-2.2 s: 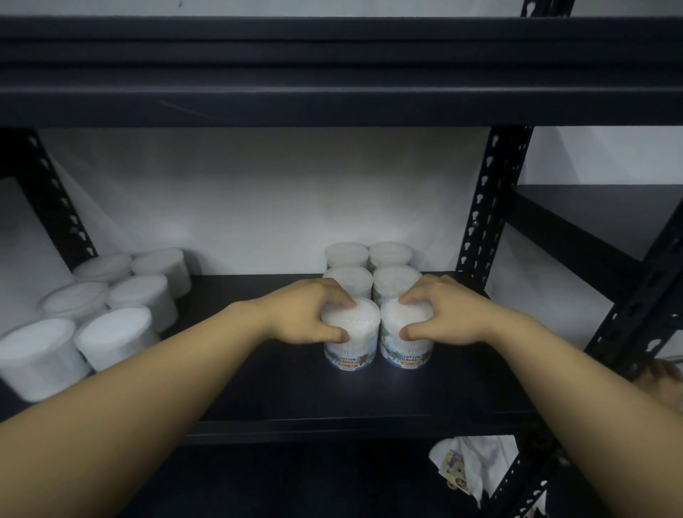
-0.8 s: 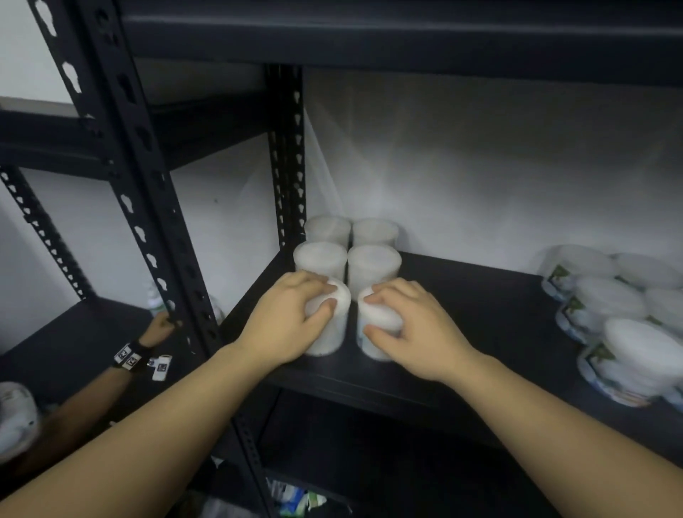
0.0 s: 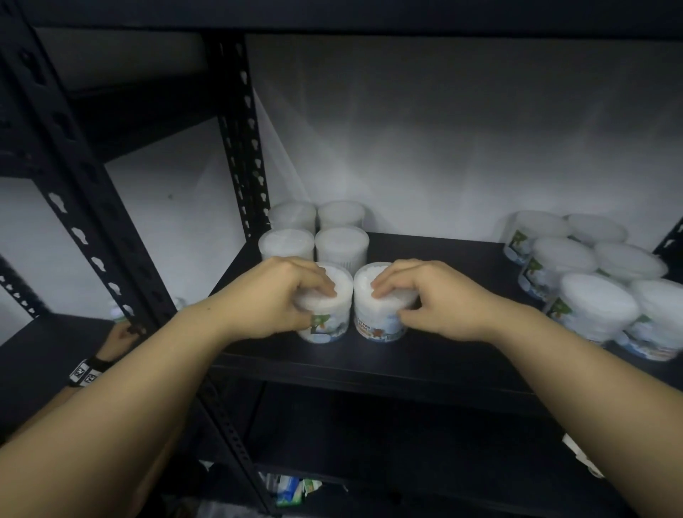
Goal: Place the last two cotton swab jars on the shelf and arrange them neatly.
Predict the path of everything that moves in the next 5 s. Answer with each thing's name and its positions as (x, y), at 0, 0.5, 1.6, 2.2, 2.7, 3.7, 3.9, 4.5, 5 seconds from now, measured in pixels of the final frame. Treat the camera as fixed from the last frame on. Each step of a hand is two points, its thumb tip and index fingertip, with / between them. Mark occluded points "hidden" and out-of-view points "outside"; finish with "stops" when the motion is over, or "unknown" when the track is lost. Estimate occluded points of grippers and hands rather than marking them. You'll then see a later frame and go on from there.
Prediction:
cotton swab jar: (324, 303) (323, 304) (364, 305) (423, 264) (442, 239) (446, 232) (447, 232) (440, 231) (440, 231)
cotton swab jar: (381, 302) (381, 305) (420, 312) (469, 270) (484, 244) (489, 236) stops
cotton swab jar: (343, 247) (343, 247) (343, 247) (343, 247) (343, 247) (343, 247) (343, 247) (345, 259) (345, 268)
cotton swab jar: (287, 246) (287, 246) (287, 246) (287, 246) (287, 246) (287, 246) (287, 246) (293, 263) (286, 260)
left hand: (313, 319)/(335, 289) (320, 314)/(334, 286) (360, 309)/(378, 285) (420, 262)/(433, 243) (435, 238)/(446, 224) (441, 229)/(453, 217) (434, 226)/(444, 203) (315, 230)/(307, 215) (310, 233)/(302, 212)
right hand: (403, 315)/(373, 294) (382, 315)/(370, 289) (421, 324)/(412, 289) (474, 273)/(466, 244) (488, 249)/(481, 224) (495, 236)/(488, 218) (485, 235)/(479, 211) (338, 234)/(341, 209) (321, 236)/(330, 215)

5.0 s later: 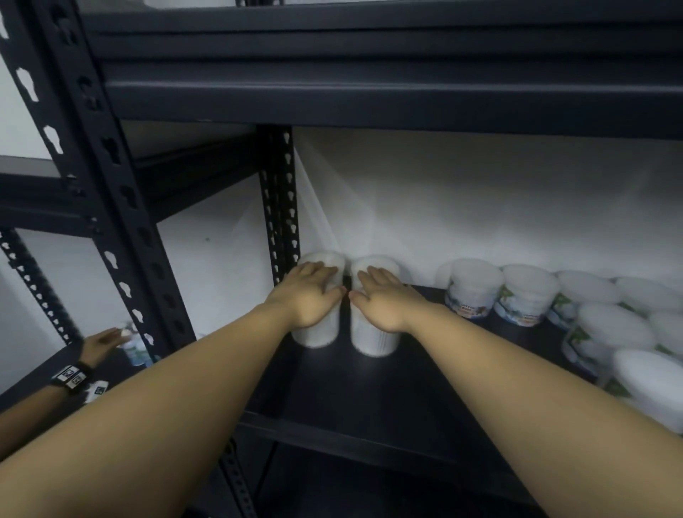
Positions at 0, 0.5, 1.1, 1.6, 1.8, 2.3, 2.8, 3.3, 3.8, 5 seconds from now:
cotton swab jar: (375, 324) (413, 374) (431, 395) (442, 396) (466, 396) (491, 401) (490, 395) (490, 399) (493, 400) (503, 395)
cotton swab jar: (375, 277) (403, 311) (418, 326) (420, 325) (414, 338) (417, 379) (417, 381) (418, 384) (423, 390) (435, 388)
left hand: (340, 286)/(333, 263) (350, 299)/(335, 263) (369, 293)/(348, 253) (411, 333)/(425, 319) (417, 344)/(423, 325) (446, 405)/(439, 341) (431, 407)/(438, 315) (421, 407)/(447, 328) (437, 410)/(445, 350) (438, 401)/(442, 371)
right hand: (352, 290)/(361, 268) (385, 335)/(391, 300) (404, 361)/(409, 314) (444, 405)/(433, 364) (465, 405)/(455, 367) (489, 411)/(479, 353) (488, 402)/(471, 325) (496, 412)/(469, 339) (504, 418)/(471, 363) (525, 414)/(514, 383)

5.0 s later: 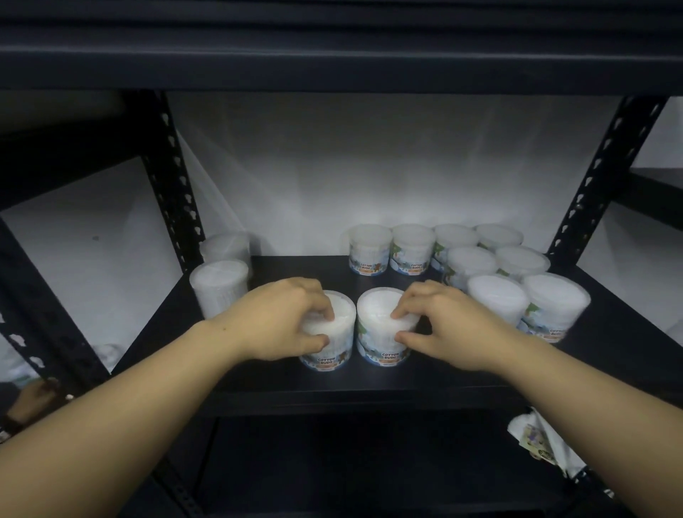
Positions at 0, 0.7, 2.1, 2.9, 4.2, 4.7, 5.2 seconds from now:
cotton swab jar: (384, 327) (420, 292) (428, 276) stops
cotton swab jar: (327, 331) (374, 293) (376, 273) stops
cotton swab jar: (220, 287) (220, 287) (220, 287) (216, 297) (250, 327) (266, 331) (268, 339)
cotton swab jar: (226, 248) (226, 248) (226, 248) (226, 248) (303, 314) (320, 323) (326, 329)
left hand: (327, 340)/(332, 317) (374, 294)/(378, 277) (350, 275)/(354, 257) (220, 301)/(215, 275) (251, 341)/(249, 312) (288, 346)/(264, 326) (278, 356)/(276, 318)
right hand: (396, 335)/(390, 315) (430, 294)/(431, 278) (394, 267)/(402, 256) (251, 261)/(251, 244) (309, 339)/(316, 313) (312, 345)/(316, 306) (337, 347)/(329, 322)

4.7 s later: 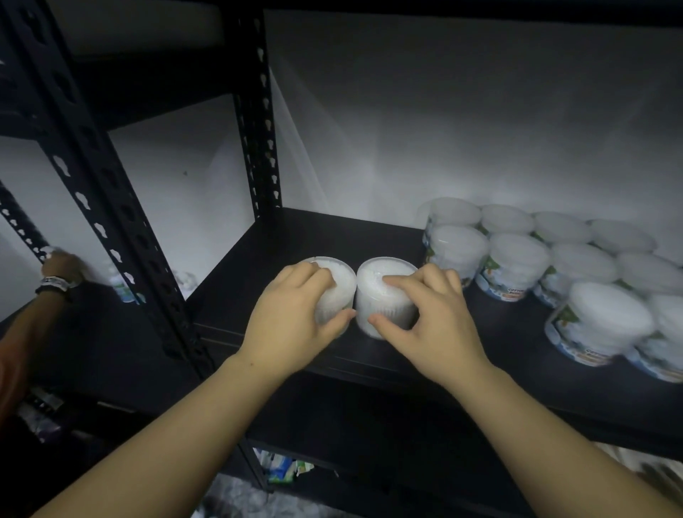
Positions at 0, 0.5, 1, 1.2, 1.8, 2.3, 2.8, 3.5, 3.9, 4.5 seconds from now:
cotton swab jar: (330, 294) (330, 303) (335, 301) (339, 305) (345, 311) (349, 313) (363, 314) (390, 318) (447, 318) (473, 306)
cotton swab jar: (385, 297) (391, 305) (392, 306) (399, 311) (405, 315) (411, 317) (425, 322) (454, 330) (509, 331) (527, 316)
left hand: (349, 314)/(329, 289) (338, 323)/(342, 283) (348, 322)/(334, 285) (334, 328)/(340, 287) (338, 330)/(352, 290) (348, 326)/(352, 293) (360, 327)/(369, 296) (383, 331)/(394, 303) (443, 330)/(452, 302) (502, 317)/(510, 279)
right hand: (376, 320)/(386, 279) (401, 327)/(397, 299) (381, 325)/(395, 290) (408, 334)/(403, 302) (417, 338)/(404, 302) (417, 338)/(412, 306) (433, 345)/(433, 317) (460, 352)/(458, 317) (525, 350)/(522, 321) (589, 327)/(583, 292)

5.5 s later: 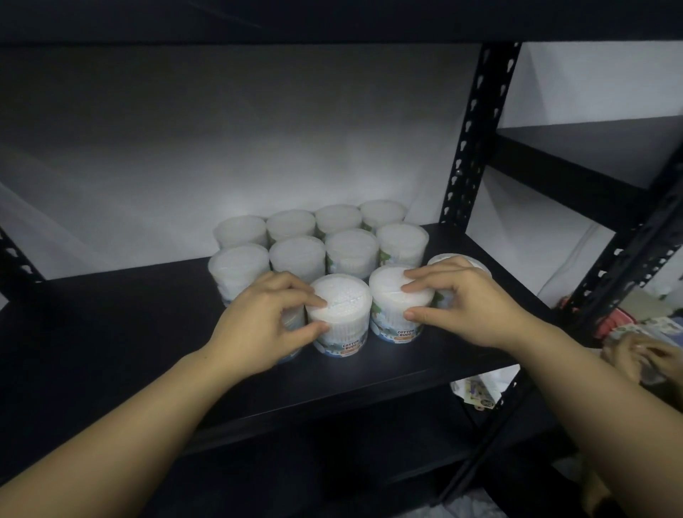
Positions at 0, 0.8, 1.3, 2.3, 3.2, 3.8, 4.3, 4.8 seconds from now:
cotton swab jar: (399, 304) (451, 303) stops
cotton swab jar: (459, 280) (519, 302) (524, 283) stops
cotton swab jar: (351, 252) (351, 252) (352, 257) (381, 253) (417, 253) (414, 263) stops
cotton swab jar: (401, 245) (401, 245) (405, 248) (445, 241) (489, 234) (483, 229) stops
cotton swab jar: (338, 219) (338, 219) (338, 219) (338, 219) (338, 219) (338, 219) (337, 225) (362, 221)
cotton swab jar: (382, 214) (382, 214) (382, 214) (382, 214) (382, 214) (382, 214) (381, 216) (411, 213)
cotton swab jar: (241, 232) (241, 232) (241, 232) (241, 232) (241, 232) (241, 232) (249, 246) (275, 239)
cotton swab jar: (290, 225) (290, 225) (290, 225) (290, 225) (290, 225) (290, 225) (298, 228) (322, 228)
cotton swab jar: (298, 258) (298, 258) (304, 264) (335, 260) (371, 254) (365, 260) stops
cotton swab jar: (240, 272) (240, 272) (252, 282) (281, 278) (321, 261) (318, 263) (313, 271) (313, 271)
cotton swab jar: (280, 326) (338, 319) (331, 318) stops
cotton swab jar: (339, 315) (394, 312) stops
left hand: (326, 327)/(325, 305) (380, 298)/(376, 278) (298, 270)/(294, 250) (327, 265)/(332, 259) (331, 249)/(333, 236) (317, 265)/(312, 252) (294, 235)/(289, 225) (318, 234)/(315, 227)
right hand: (409, 317)/(402, 290) (453, 285)/(444, 266) (360, 263)/(357, 247) (397, 256)/(393, 251) (405, 251)/(407, 252) (361, 255)/(360, 246) (344, 231)/(353, 228) (371, 229)/(383, 230)

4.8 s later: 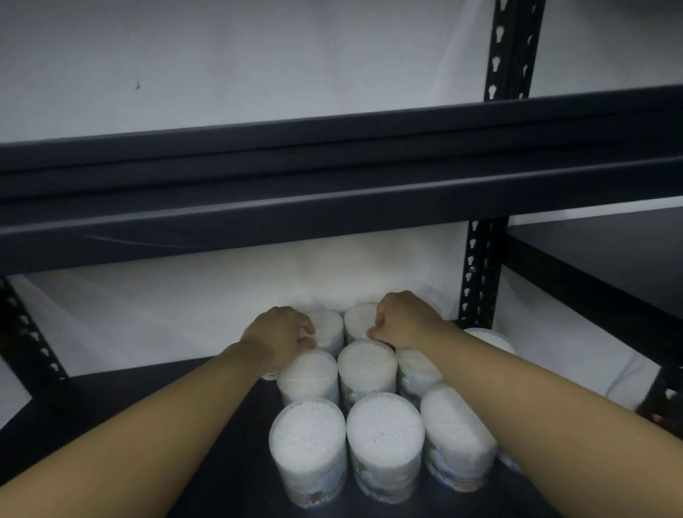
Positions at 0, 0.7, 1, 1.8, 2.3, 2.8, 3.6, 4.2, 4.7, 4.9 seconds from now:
cotton swab jar: (365, 321) (398, 319) (396, 316) stops
cotton swab jar: (418, 312) (448, 308) stops
cotton swab jar: (273, 342) (308, 334) (306, 331) (309, 329) (305, 328) (298, 324) stops
cotton swab jar: (322, 330) (357, 323) (356, 320) (353, 322) stops
left hand: (315, 339)/(314, 329) (350, 330)/(347, 321) (350, 327)/(347, 316) (301, 333)/(291, 325) (297, 333)/(300, 328) (304, 387)/(305, 362) (305, 379)/(300, 358) (307, 380)/(301, 358) (320, 358)/(316, 336) (340, 378)/(343, 356)
right hand: (371, 333)/(385, 333) (400, 328)/(416, 323) (401, 324)/(414, 324) (364, 330)/(365, 319) (359, 331)/(363, 322) (353, 381)/(354, 342) (344, 375)/(350, 336) (345, 377)/(352, 341) (365, 361)/(368, 336) (395, 368)/(401, 348)

